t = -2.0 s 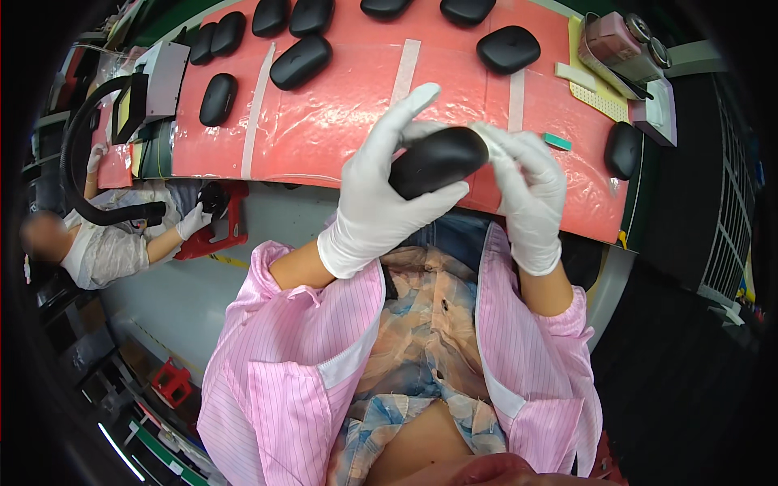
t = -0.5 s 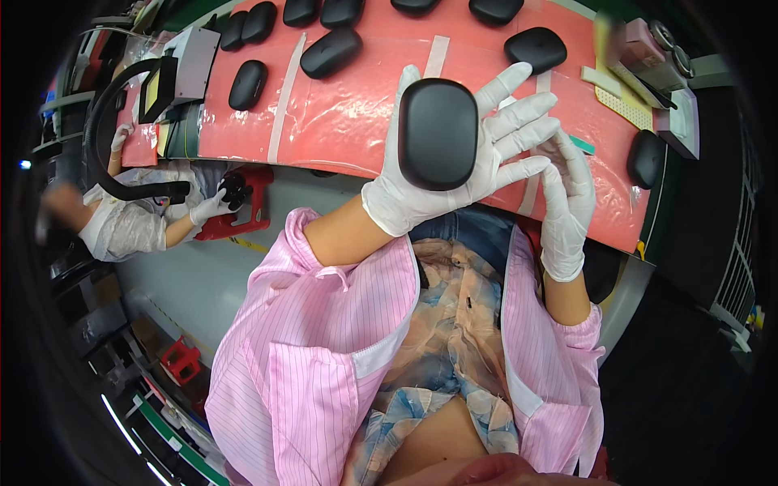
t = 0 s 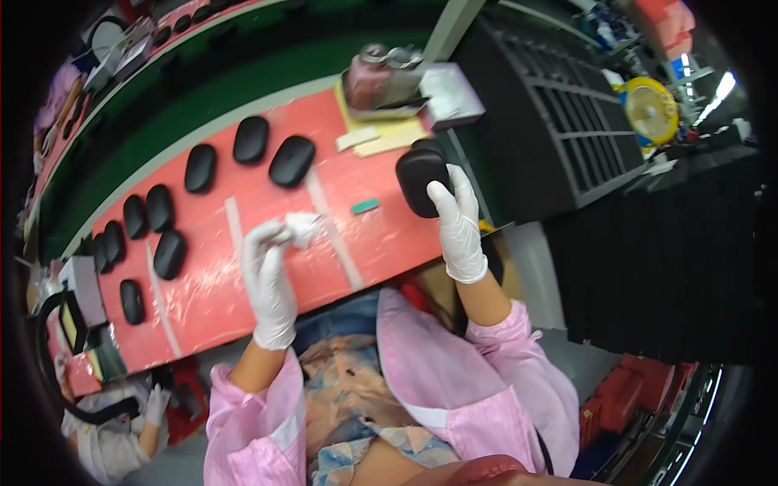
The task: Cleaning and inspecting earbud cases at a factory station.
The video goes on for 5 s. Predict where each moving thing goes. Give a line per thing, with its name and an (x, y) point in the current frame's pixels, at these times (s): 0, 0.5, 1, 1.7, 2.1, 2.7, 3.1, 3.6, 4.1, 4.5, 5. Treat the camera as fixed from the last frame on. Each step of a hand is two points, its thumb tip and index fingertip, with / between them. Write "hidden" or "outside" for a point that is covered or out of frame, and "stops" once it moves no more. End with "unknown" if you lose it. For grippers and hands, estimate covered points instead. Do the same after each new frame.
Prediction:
black earbud case: hidden hidden hidden hidden hidden hidden hidden (243, 21) (223, 30) (184, 77) (250, 258)
black earbud case: hidden hidden hidden hidden hidden hidden hidden (172, 58) (169, 60) (176, 104) (216, 218)
left hand: (273, 248)/(276, 225) (246, 264)/(242, 245) (195, 411)/(180, 410) (331, 463)/(323, 467) (279, 418)/(269, 415) (264, 410)/(250, 400) (117, 306)/(100, 258) (246, 29)/(241, 24) (218, 36)/(203, 40) (195, 82)/(183, 76) (258, 285)/(238, 241)
right hand: (423, 188)/(425, 171) (420, 184)/(429, 172) (590, 64)/(601, 64) (587, 86)/(593, 84) (591, 102)/(601, 98) (509, 65)/(504, 36) (364, 154)/(348, 135) (401, 164)/(390, 151) (407, 175)/(395, 164) (400, 161)/(386, 151) (352, 195)/(334, 165)

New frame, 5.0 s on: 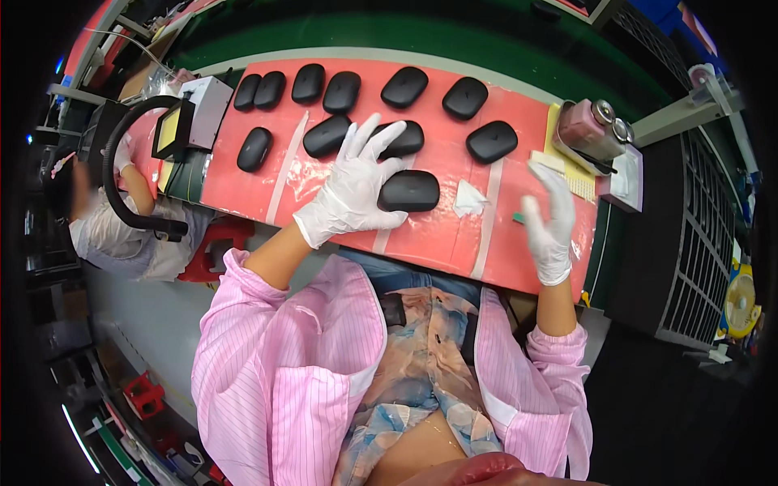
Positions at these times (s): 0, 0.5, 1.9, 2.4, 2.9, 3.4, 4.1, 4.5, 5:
black earbud case: (408, 191) (444, 228) (325, 255) (206, 232) (218, 243) (299, 201) (384, 205) (386, 211) (402, 217)
small white wipe: (469, 199) (469, 199) (469, 199) (450, 195) (601, 124) (615, 114) (413, 205) (427, 211) (449, 205)
left hand: (400, 216)/(407, 170) (441, 263)/(444, 199) (243, 241)/(366, 219) (191, 238)/(205, 223) (193, 241)/(221, 226) (233, 189)/(311, 147) (333, 168)/(418, 149) (345, 180)/(420, 161) (357, 170)/(436, 170)
right hand: (524, 202)/(527, 169) (461, 246)/(462, 200) (492, 203)/(497, 189) (465, 205)/(457, 188) (595, 136)/(601, 128) (624, 119)/(620, 109) (447, 226)/(418, 211) (454, 223)/(432, 211) (468, 218)/(450, 201)

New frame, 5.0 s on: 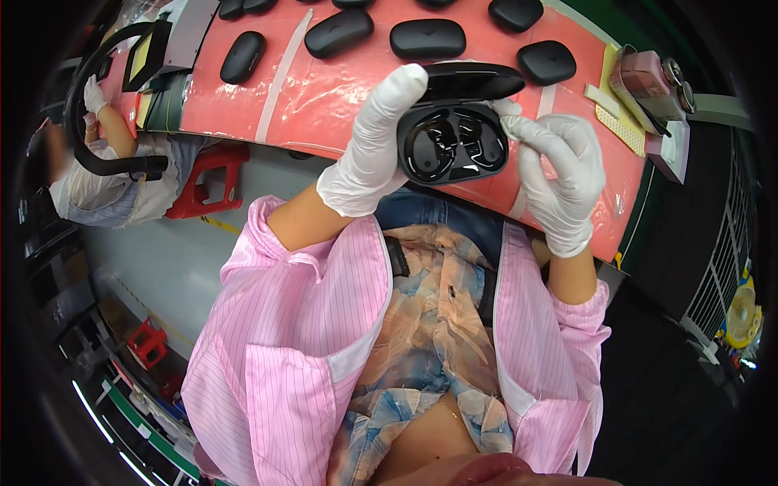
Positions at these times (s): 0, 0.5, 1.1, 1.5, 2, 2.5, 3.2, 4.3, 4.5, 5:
black earbud case: (453, 131) (456, 148) (469, 128) (465, 147) (462, 120) (470, 142) (447, 106) (621, 158) stops
black earbud case: (546, 62) (546, 62) (546, 62) (546, 62) (546, 62) (546, 62) (546, 62) (553, 63) (553, 97) (520, 134)
small white wipe: (509, 124) (505, 106) (542, 104) (520, 116) (508, 117) (505, 141) (447, 175) (553, 150) stops
left hand: (394, 55)/(499, 76) (414, 57)/(489, 101) (444, 99)/(471, 100) (457, 119)/(488, 125) (461, 139)/(477, 68) (471, 155)/(484, 75) (405, 71)/(452, 77) (546, 90)/(539, 33) (545, 112)/(551, 71) (513, 177)/(508, 102)
right hand: (523, 144)/(510, 120) (538, 135)/(523, 108) (527, 136)/(524, 109) (521, 137)/(513, 110) (501, 151)/(494, 114) (490, 175)/(478, 142) (462, 187)/(437, 174) (627, 165)/(642, 154) (592, 173)/(636, 135) (543, 176)/(546, 111)

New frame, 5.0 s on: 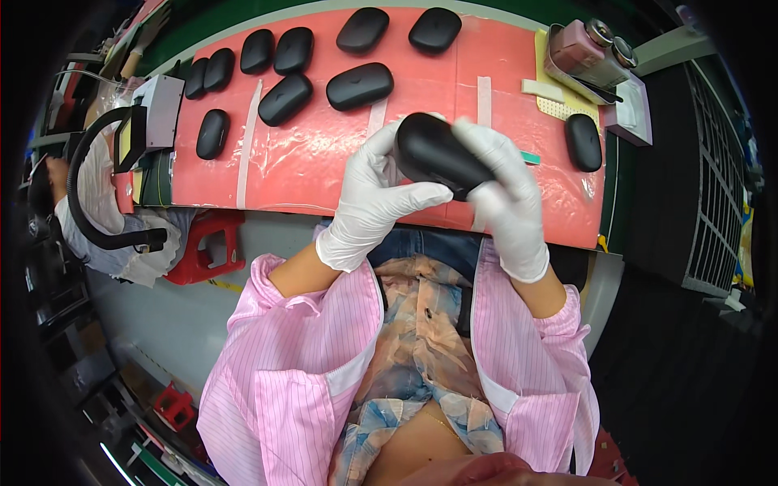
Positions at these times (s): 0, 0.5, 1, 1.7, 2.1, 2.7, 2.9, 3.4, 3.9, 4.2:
black earbud case: (442, 154) (448, 154) (422, 191) (271, 259) (177, 229) (223, 235) (246, 204) (303, 184) (314, 186) (319, 186)
small white wipe: (476, 159) (476, 159) (476, 159) (412, 162) (407, 148) (335, 179) (215, 211) (286, 207) (323, 190) (312, 200)
left hand: (446, 196)/(432, 126) (444, 207)/(434, 143) (403, 152)/(442, 158) (218, 257)/(296, 220) (180, 226)/(181, 230) (177, 250)/(219, 195) (172, 220)/(271, 135) (238, 178)/(334, 108) (252, 170)/(348, 118) (253, 167)/(357, 121)
right hand: (473, 186)/(468, 123) (470, 200)/(471, 182) (603, 207)/(604, 203) (453, 167)/(449, 153) (461, 163)/(446, 141) (413, 168)/(398, 157) (337, 172)/(300, 165) (393, 189)/(354, 182) (419, 184)/(375, 175) (405, 190)/(369, 184)

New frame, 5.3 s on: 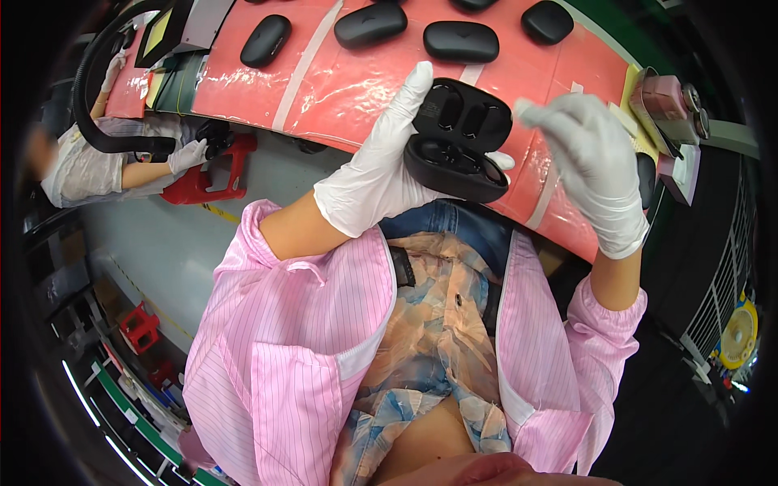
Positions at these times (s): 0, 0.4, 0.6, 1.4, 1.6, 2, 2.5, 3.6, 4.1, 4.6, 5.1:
black earbud case: (459, 143) (467, 146) (472, 153) (485, 151) (473, 139) (485, 157) (496, 151) (508, 152) (504, 154) (502, 158) (499, 159)
small white wipe: (524, 111) (555, 138) (548, 144) (536, 145) (563, 140) (526, 137) (527, 159) (564, 154) (571, 149) (544, 149) (532, 160)
left hand: (418, 65)/(492, 111) (424, 62)/(501, 115) (425, 65)/(504, 115) (435, 61)/(516, 114) (467, 103)/(498, 112) (468, 124)/(505, 142) (496, 166)/(496, 131) (513, 167)/(509, 134) (510, 180)/(510, 125) (496, 172)/(515, 96) (503, 180)/(521, 107)
right hand: (551, 140)/(523, 121) (558, 156)/(555, 138) (551, 159)/(548, 142) (538, 159)/(537, 143) (555, 157)/(557, 139) (534, 161)/(527, 130) (538, 182)/(530, 152) (549, 183)/(555, 160) (570, 168)/(574, 139) (527, 182)/(529, 151) (531, 190)/(526, 158)

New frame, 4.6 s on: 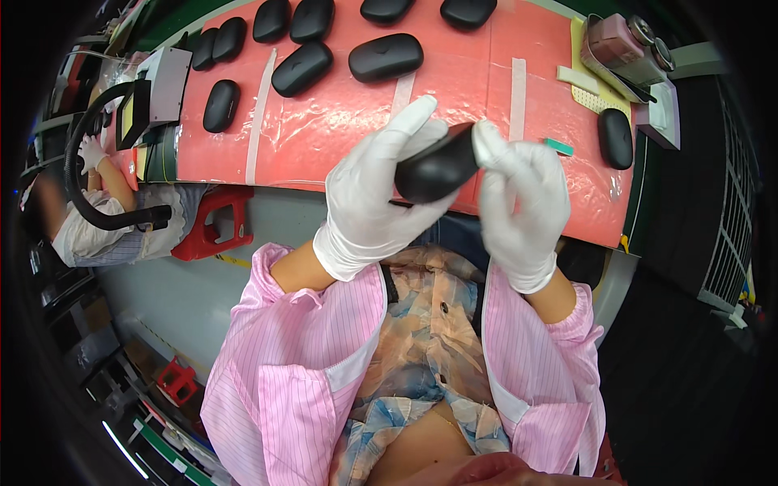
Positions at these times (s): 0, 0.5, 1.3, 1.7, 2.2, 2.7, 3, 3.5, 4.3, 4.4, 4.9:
black earbud case: (615, 139) (615, 139) (615, 139) (615, 139) (615, 139) (615, 139) (615, 139) (615, 139) (615, 139) (615, 139) (600, 130)
black earbud case: (439, 164) (438, 166) (442, 157) (439, 153) (425, 136) (417, 156) (418, 163) (428, 171) (455, 137) (491, 138) (580, 146)
small white wipe: (484, 141) (474, 156) (497, 89) (471, 94) (491, 163) (408, 167) (491, 116) (489, 106) (513, 138) stops
left hand: (443, 177)/(427, 101) (453, 183)/(439, 109) (382, 102)/(455, 117) (389, 103)/(450, 110) (385, 94)/(434, 94) (387, 87)/(483, 107) (386, 85)/(501, 106) (407, 91)/(506, 116) (430, 103)/(451, 90) (451, 106)/(471, 89) (433, 115)/(445, 101)
right hand: (477, 179)/(468, 148) (486, 185)/(466, 156) (506, 138)/(490, 102) (476, 150)/(450, 115) (498, 179)/(484, 157) (459, 173)/(422, 156) (507, 145)/(483, 116) (505, 136)/(481, 104) (464, 178)/(490, 122) (494, 168)/(518, 123) (581, 158)/(595, 143)

